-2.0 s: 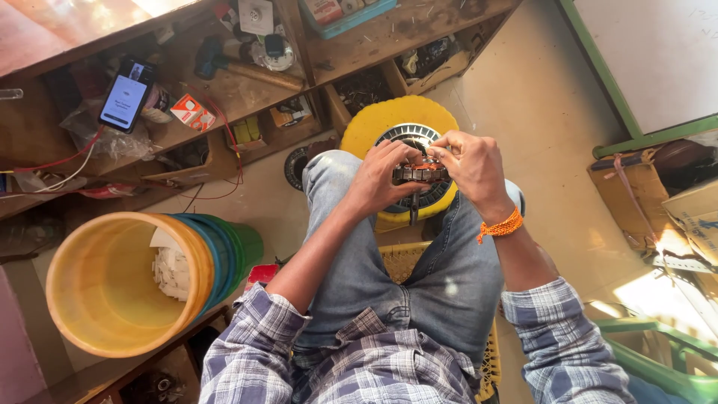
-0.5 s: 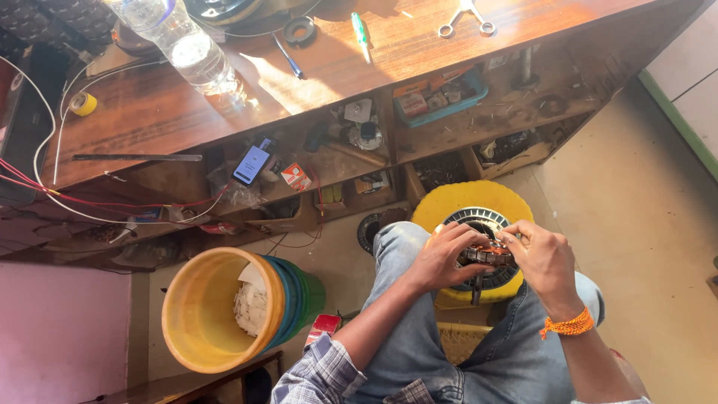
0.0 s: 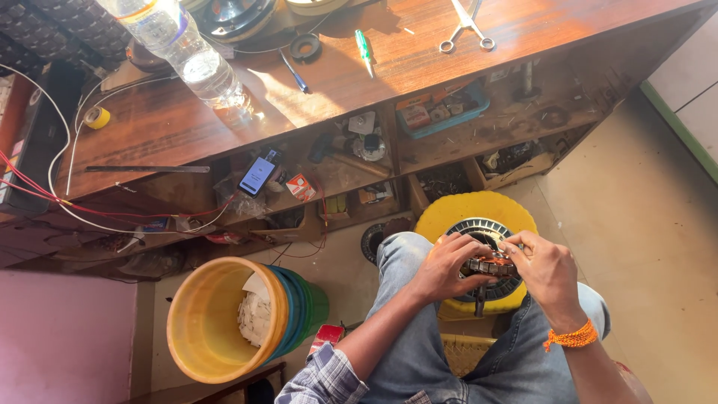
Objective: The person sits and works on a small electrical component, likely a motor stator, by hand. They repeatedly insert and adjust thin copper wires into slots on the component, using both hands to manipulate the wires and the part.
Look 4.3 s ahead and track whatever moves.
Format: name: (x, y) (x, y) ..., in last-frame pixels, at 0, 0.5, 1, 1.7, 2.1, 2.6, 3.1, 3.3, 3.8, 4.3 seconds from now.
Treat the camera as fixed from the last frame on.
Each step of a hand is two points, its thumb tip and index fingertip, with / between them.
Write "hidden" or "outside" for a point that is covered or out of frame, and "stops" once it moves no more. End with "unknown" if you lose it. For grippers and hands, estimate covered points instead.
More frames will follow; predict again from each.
thin yellow wire-threading tool: (519, 247) (516, 248) (515, 247) (516, 248) (516, 247) (516, 248) (517, 248) (516, 248) (529, 254) (533, 262)
left hand: (492, 284)/(490, 255) (488, 284)/(486, 256) (486, 284)/(483, 257) (483, 284)/(481, 256) (484, 283)/(481, 254) (484, 284)/(484, 255) (480, 282)/(484, 247) (480, 282)/(485, 247) (493, 289)/(502, 266) (493, 252)/(500, 257)
right hand: (506, 244)/(509, 245) (502, 245)/(505, 244) (505, 245)/(508, 243) (504, 244)/(507, 240) (503, 242)/(508, 240) (504, 244)/(507, 239) (505, 245)/(508, 240) (504, 244)/(507, 240) (509, 249)/(523, 250) (520, 258)/(524, 255)

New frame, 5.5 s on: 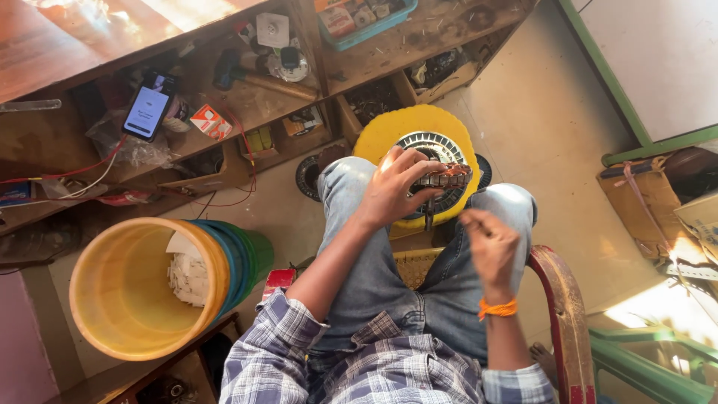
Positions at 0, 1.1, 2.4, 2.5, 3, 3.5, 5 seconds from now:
thin yellow wire-threading tool: hidden (468, 165) (496, 190) (483, 178) (463, 150) (463, 157) (497, 194)
left hand: (440, 193)/(441, 167) (441, 168)/(442, 166) (439, 191)/(445, 163) (439, 191)/(442, 164) (444, 190)/(441, 158) (442, 165)/(443, 163) (447, 192)/(448, 163)
right hand: (465, 215)/(465, 213) (453, 165)/(458, 164) (481, 182)/(483, 181) (468, 172)/(472, 172) (448, 144)/(452, 143) (449, 153)/(454, 152) (483, 190)/(487, 187)

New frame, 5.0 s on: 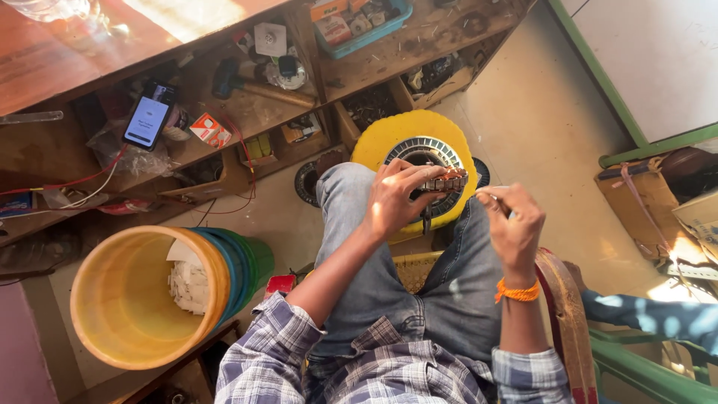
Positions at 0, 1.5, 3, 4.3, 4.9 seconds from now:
thin yellow wire-threading tool: (492, 199) hidden (441, 214) (466, 163) (465, 168)
left hand: (443, 197)/(443, 168) (435, 202)/(433, 172) (417, 177)/(423, 168) (446, 169)/(445, 166) (442, 169)/(449, 167)
right hand: (478, 194)/(482, 191) (452, 215)/(452, 216) (429, 210)/(428, 209) (454, 161)/(458, 159) (454, 168)/(460, 166)

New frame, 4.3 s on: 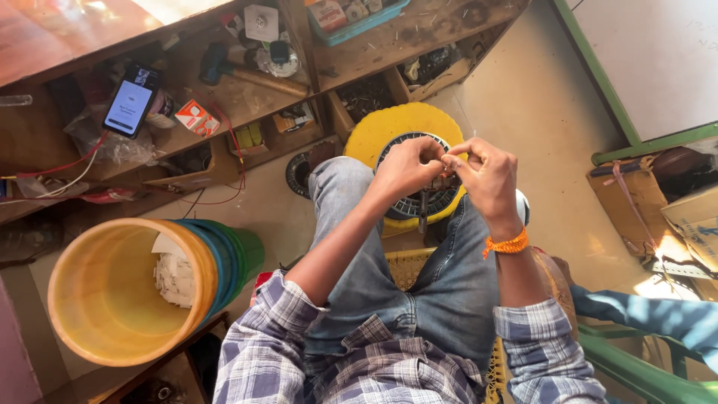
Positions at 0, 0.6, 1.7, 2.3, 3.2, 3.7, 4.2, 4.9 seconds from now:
thin yellow wire-threading tool: (461, 158) (461, 163) (472, 173) (461, 151) hidden hidden hidden hidden
left hand: (441, 163)/(440, 160) (437, 163)/(444, 161) (434, 189)/(430, 165) (445, 165)/(441, 161) (414, 170)/(422, 158) (416, 162)/(420, 162) (435, 190)/(437, 163) (443, 166)/(430, 156)
right hand: (449, 156)/(454, 153) (449, 163)/(456, 161) (460, 170)/(464, 166) (448, 151)/(458, 152) (411, 201)/(410, 197) (414, 198)/(410, 192) (462, 198)/(461, 195) (438, 145)/(441, 141)

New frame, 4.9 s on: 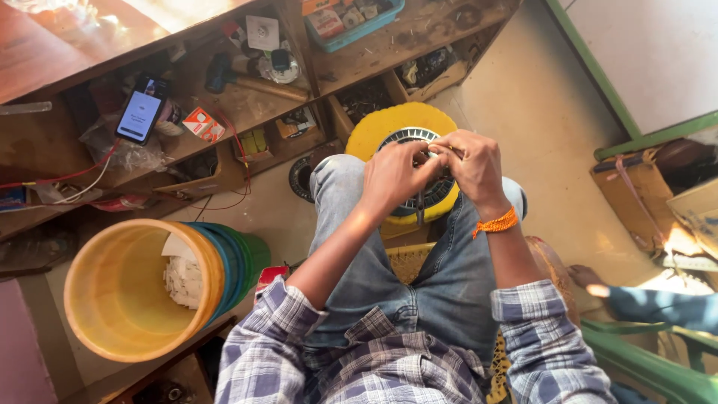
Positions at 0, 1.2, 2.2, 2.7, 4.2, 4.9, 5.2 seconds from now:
thin yellow wire-threading tool: hidden (487, 181) (436, 184) hidden (451, 154) (465, 171) (471, 179)
left hand: (441, 166)/(428, 157) (435, 185)/(428, 159) (409, 170)/(417, 164) (428, 193)/(421, 163) (428, 165)/(432, 161) (415, 185)/(412, 166) (438, 189)/(419, 170)
right hand: (435, 145)/(437, 141) (473, 174)/(476, 173) (424, 184)/(429, 181) (432, 210)/(432, 214) (440, 155)/(444, 151) (436, 207)/(434, 207) (461, 173)/(462, 167)

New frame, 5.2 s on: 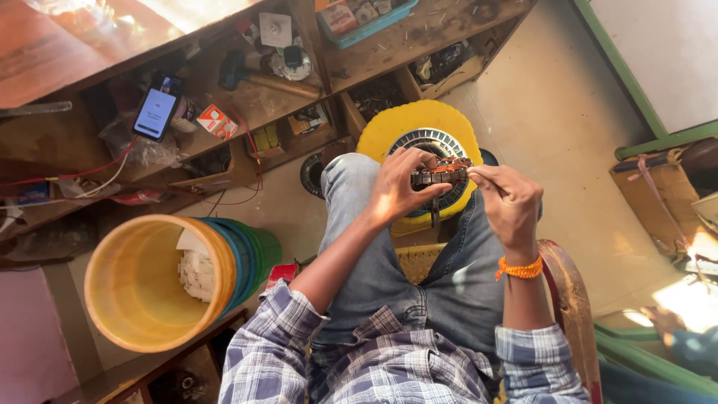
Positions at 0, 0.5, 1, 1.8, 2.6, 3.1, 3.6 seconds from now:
copper-wound motor stator: (439, 174) (434, 175) (430, 180) (440, 180) (424, 172) stops
thin yellow wire-threading tool: (485, 177) (464, 154) (458, 174) (451, 211) hidden hidden hidden
left hand: (450, 187)/(431, 167) (448, 179)/(427, 169) (430, 171)/(434, 168) (440, 200)/(437, 172) (372, 151)/(391, 152) (380, 209)/(380, 215) (399, 246)/(402, 260)
right hand: (475, 171)/(475, 165) (451, 155)/(455, 150) (451, 172)/(457, 170) (460, 189)/(457, 195) (558, 264)/(548, 261) (555, 246)/(545, 243) (571, 232)/(561, 228)

